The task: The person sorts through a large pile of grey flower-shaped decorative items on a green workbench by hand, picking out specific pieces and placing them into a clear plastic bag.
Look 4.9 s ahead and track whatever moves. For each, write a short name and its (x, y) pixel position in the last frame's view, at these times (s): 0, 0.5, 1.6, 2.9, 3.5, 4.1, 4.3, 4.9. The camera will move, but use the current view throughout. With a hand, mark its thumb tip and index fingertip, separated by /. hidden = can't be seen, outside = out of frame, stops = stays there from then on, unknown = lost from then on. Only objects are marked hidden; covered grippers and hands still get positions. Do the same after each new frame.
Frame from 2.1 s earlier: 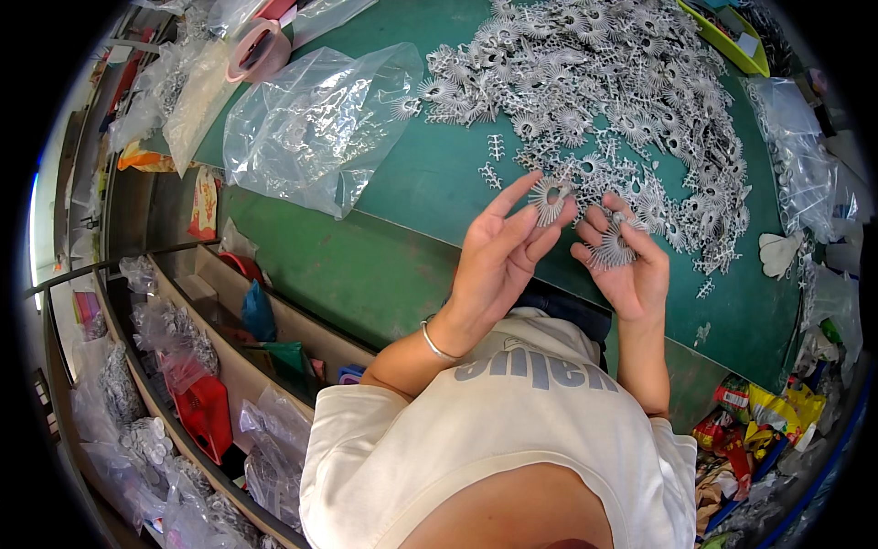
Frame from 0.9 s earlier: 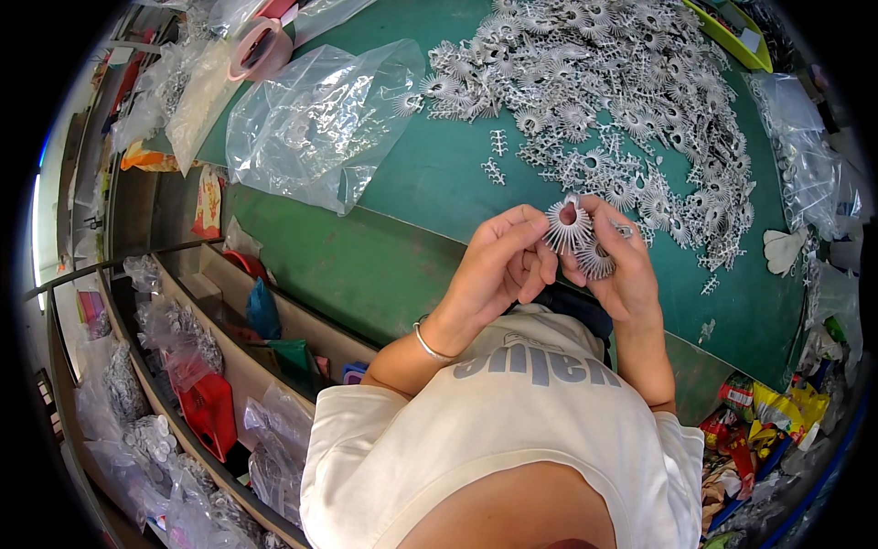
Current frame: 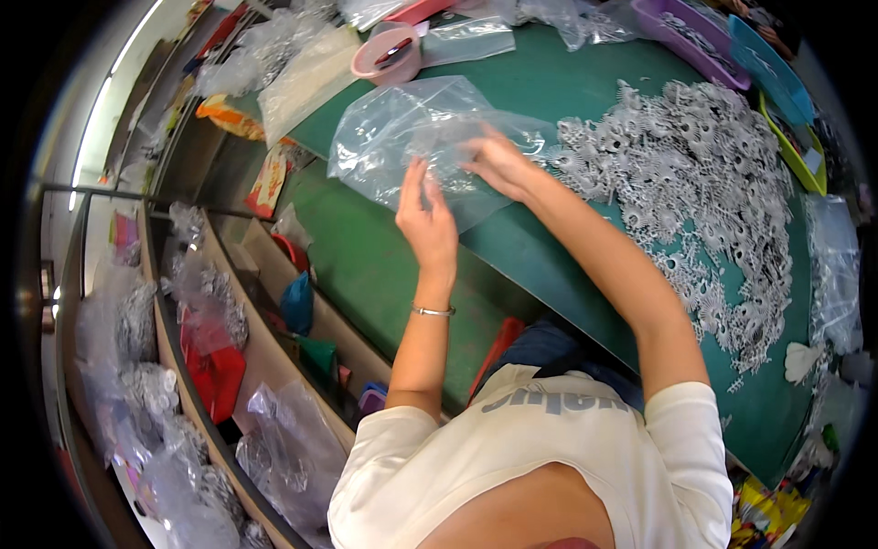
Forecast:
bunch of grey flower-shaped pieces: hidden hidden hidden hidden (677, 347) (667, 300) (659, 294) (655, 287)
left hand: (429, 180)/(424, 163) (492, 305)/(481, 288) (488, 320)/(488, 322) (493, 326)/(481, 303) (673, 343)/(683, 331) (658, 306)/(669, 287) (652, 295)/(662, 280) (651, 288)/(660, 273)
right hand: (467, 146)/(463, 132) (619, 211)/(614, 175) (726, 299)/(735, 289) (738, 297)/(743, 295) (715, 317)/(724, 309) (737, 309)/(738, 302) (739, 298)/(740, 293) (732, 299)/(734, 296)

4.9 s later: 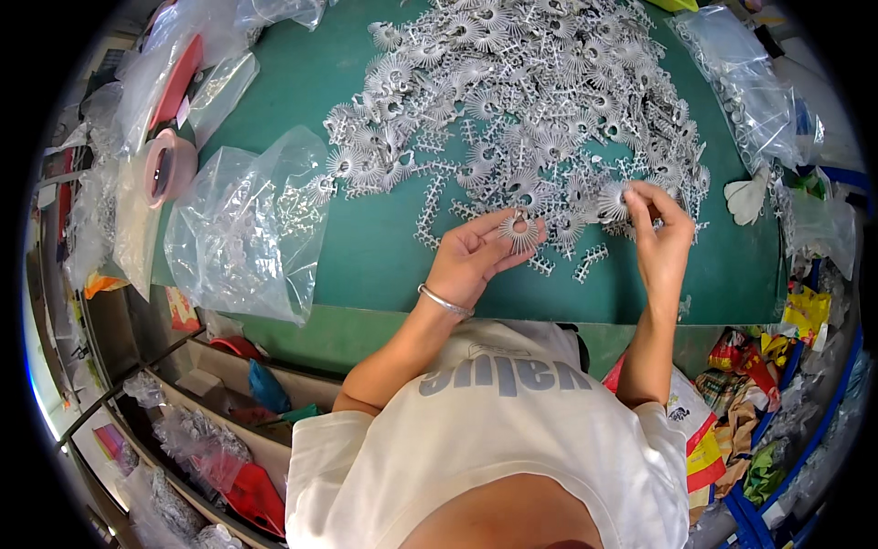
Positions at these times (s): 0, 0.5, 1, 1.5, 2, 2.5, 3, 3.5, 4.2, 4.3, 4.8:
bunch of grey flower-shaped pieces: (519, 232) (545, 246) (522, 270) (517, 277) (517, 274) (510, 262) (496, 283) (494, 255) (493, 260) (493, 260) (505, 251)
grey flower-shaped piece: (615, 202) (575, 231) (584, 249) (579, 243) (577, 259) (541, 261) hidden hidden hidden hidden hidden
grey flower-shaped piece: hidden hidden hidden hidden hidden hidden (528, 178) (536, 218) (532, 235) (532, 235) (524, 236)
left hand: (512, 239)/(520, 209) (542, 238)/(547, 214) (538, 259)/(537, 230) (521, 261)/(532, 234) (519, 260)/(528, 233) (508, 251)/(515, 230) (496, 262)/(512, 248) (502, 243)/(510, 221) (505, 241)/(514, 238) (505, 241)/(514, 238) (498, 230)/(520, 215)
right hand: (629, 190)/(630, 185) (591, 221)/(586, 211) (602, 239)/(602, 223) (591, 269)/(601, 236) (582, 269)/(590, 254) (556, 263)/(557, 241) (531, 179)/(534, 165) (551, 223)/(549, 212) (542, 242)/(548, 232) (543, 243)/(549, 233) (527, 245)/(534, 248)

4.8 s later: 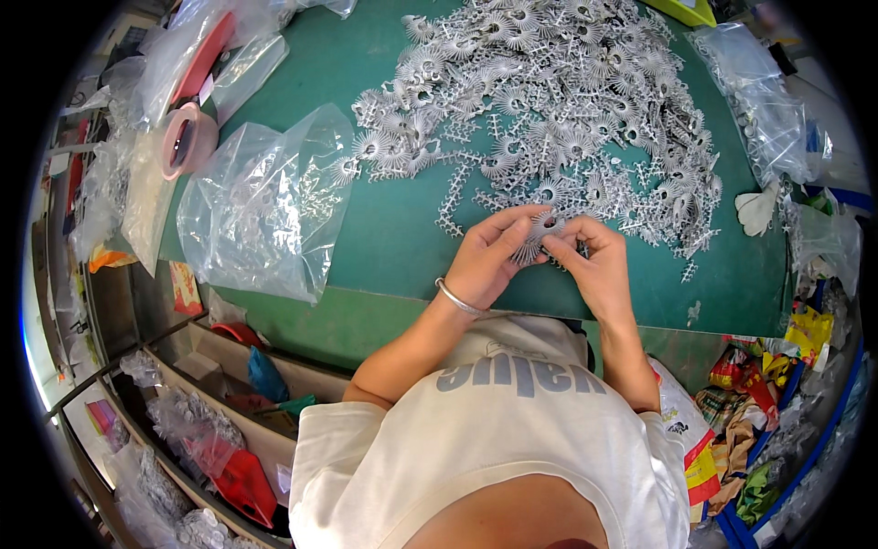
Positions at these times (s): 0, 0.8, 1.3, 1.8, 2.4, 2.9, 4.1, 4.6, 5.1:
bunch of grey flower-shaped pieces: (525, 243) (521, 235) (534, 235) (534, 243) (531, 250) (533, 239) (466, 252) (473, 229) (427, 253)
grey flower-shaped piece: hidden (593, 162) (582, 226) (569, 221) (550, 238) (616, 223) hidden hidden (531, 240)
left hand: (521, 221)/(541, 209) (509, 208)/(534, 199) (523, 225)/(546, 196) (526, 238)/(543, 207) (530, 236)/(542, 213) (531, 245)/(522, 181) (462, 228)/(476, 200) (471, 223)/(478, 181) (410, 220)/(423, 194)
right hand: (547, 239)/(554, 242) (603, 161)/(596, 161) (597, 207)/(583, 203) (573, 240)/(574, 207) (567, 238)/(569, 223) (621, 217)/(619, 199) (514, 177)/(511, 167) (518, 236)/(510, 219) (512, 213)/(497, 202)

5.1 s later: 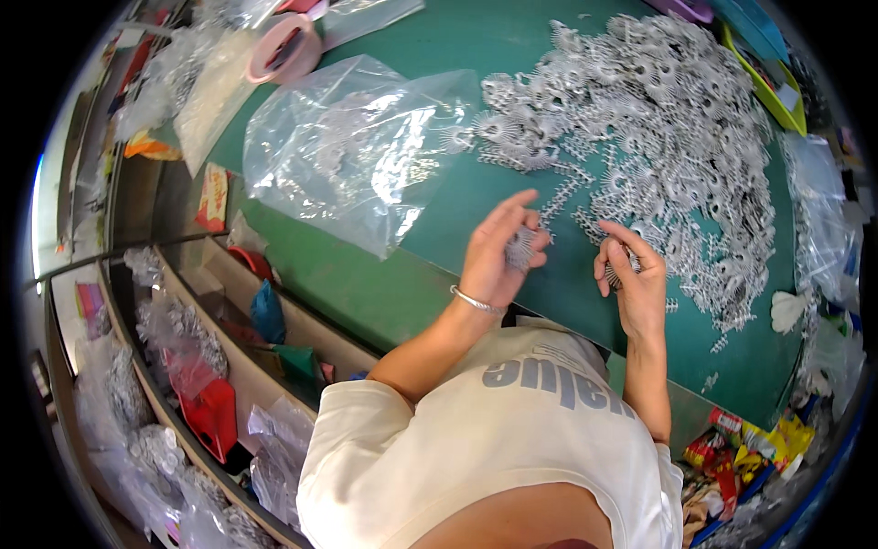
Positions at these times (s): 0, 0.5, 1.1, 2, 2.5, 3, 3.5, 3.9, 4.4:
clear plastic bag: (354, 148) (334, 132) (333, 142) (348, 164) (352, 165) (348, 165) (350, 167) (347, 167) (342, 163)
bunch of grey flower-shaped pieces: (520, 248) (333, 183) (336, 208) (309, 209) (319, 204) (318, 207) (305, 211) (303, 214) (308, 209)
left hand: (518, 212)/(532, 191) (295, 157)/(290, 135) (311, 184)/(287, 156) (290, 188)/(293, 158) (296, 186)/(294, 157) (291, 187)/(282, 150) (281, 194)/(279, 166) (275, 201)/(270, 155) (279, 197)/(271, 154)
right hand: (610, 241)/(598, 225) (407, 144)/(402, 117) (356, 149)/(373, 127) (363, 109)/(367, 105) (388, 104)/(392, 107) (361, 117)/(367, 107) (372, 119)/(374, 109) (373, 117)/(376, 110) (393, 120)/(395, 122)

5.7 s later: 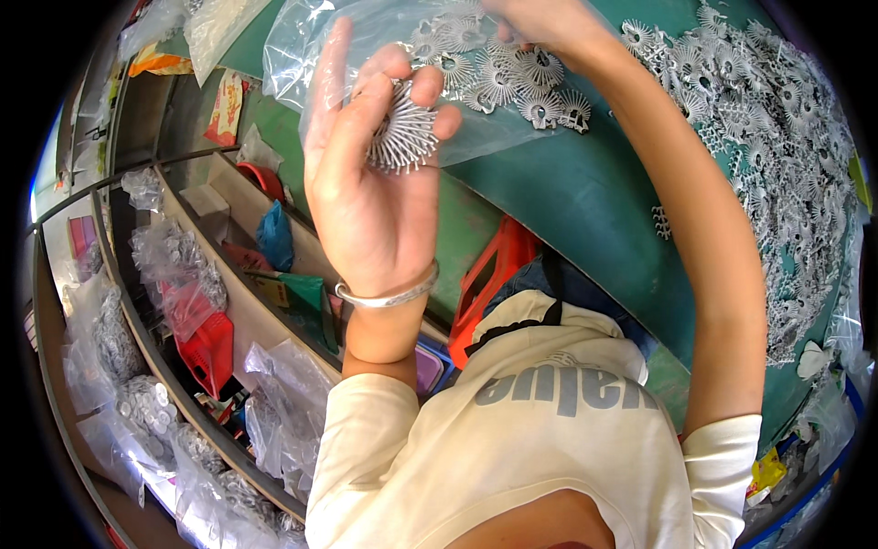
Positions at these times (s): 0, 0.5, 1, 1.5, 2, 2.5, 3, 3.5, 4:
clear plastic bag: (425, 75) (422, 72) (421, 71) (436, 59) stops
bunch of grey flower-shaped pieces: (402, 126) (404, 124) (457, 127) (557, 204) (613, 239) (668, 282) (692, 312) (691, 309) (704, 301)
grey flower-shaped piece: hidden hidden (570, 90) (633, 199) (686, 238) (725, 284) (737, 317) (734, 312) (746, 307)
left hand: (371, 95)/(381, 38) (369, 94)/(352, 21) (475, 121)/(420, 47) (599, 203)/(599, 169) (655, 237)/(655, 230) (702, 285)/(706, 278) (718, 318)/(725, 311) (724, 310)/(726, 295) (719, 283)/(732, 234)
right hand: outside/(481, 4) (509, 13)/(502, 13) (572, 75)/(550, 56) (639, 202)/(632, 156) (690, 250)/(700, 212) (729, 295)/(746, 289) (743, 317)/(758, 311) (743, 325)/(748, 294) (740, 318)/(755, 311)

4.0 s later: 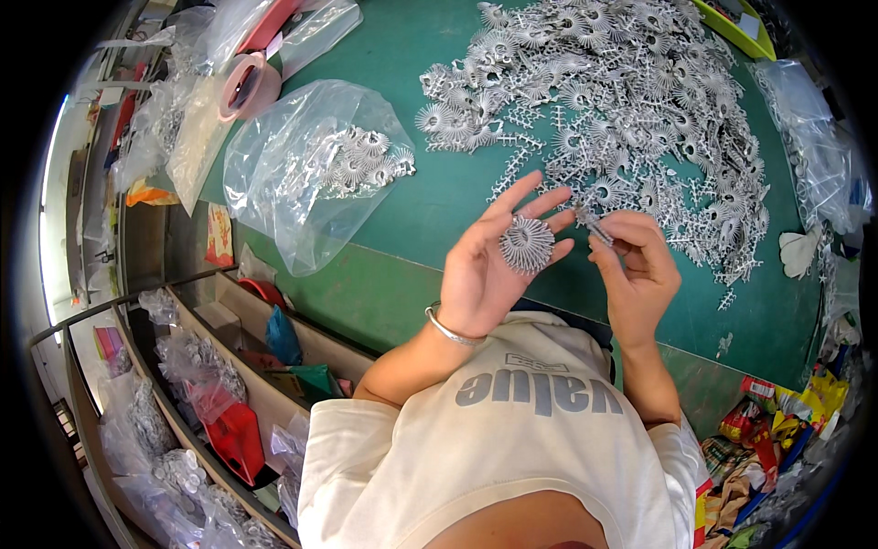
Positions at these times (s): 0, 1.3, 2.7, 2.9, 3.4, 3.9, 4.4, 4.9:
bunch of grey flower-shaped pieces: (525, 243) (505, 222) (565, 232) (573, 238) (562, 231) (556, 230) (563, 243) (553, 237)
grey flower-shaped piece: (594, 226) (665, 273) (660, 261) (653, 268) (646, 263) (635, 264) (636, 269) (629, 273)
grey flower-shaped piece: hidden hidden (648, 222) (635, 225) (612, 224) (609, 237) (611, 253) (623, 268)
left hand: (514, 219)/(534, 176) (516, 215)/(521, 187) (597, 235)/(604, 218) (607, 246)/(612, 226) (595, 232)/(597, 228) (591, 230)/(596, 228) (594, 241)/(602, 237) (607, 245)/(629, 232)
right hand: (596, 241)/(605, 224) (674, 237)/(661, 232) (660, 223)/(662, 222) (653, 229)/(656, 229) (627, 241)/(631, 228) (659, 222)/(616, 208) (683, 227)/(622, 202) (667, 227)/(612, 212)

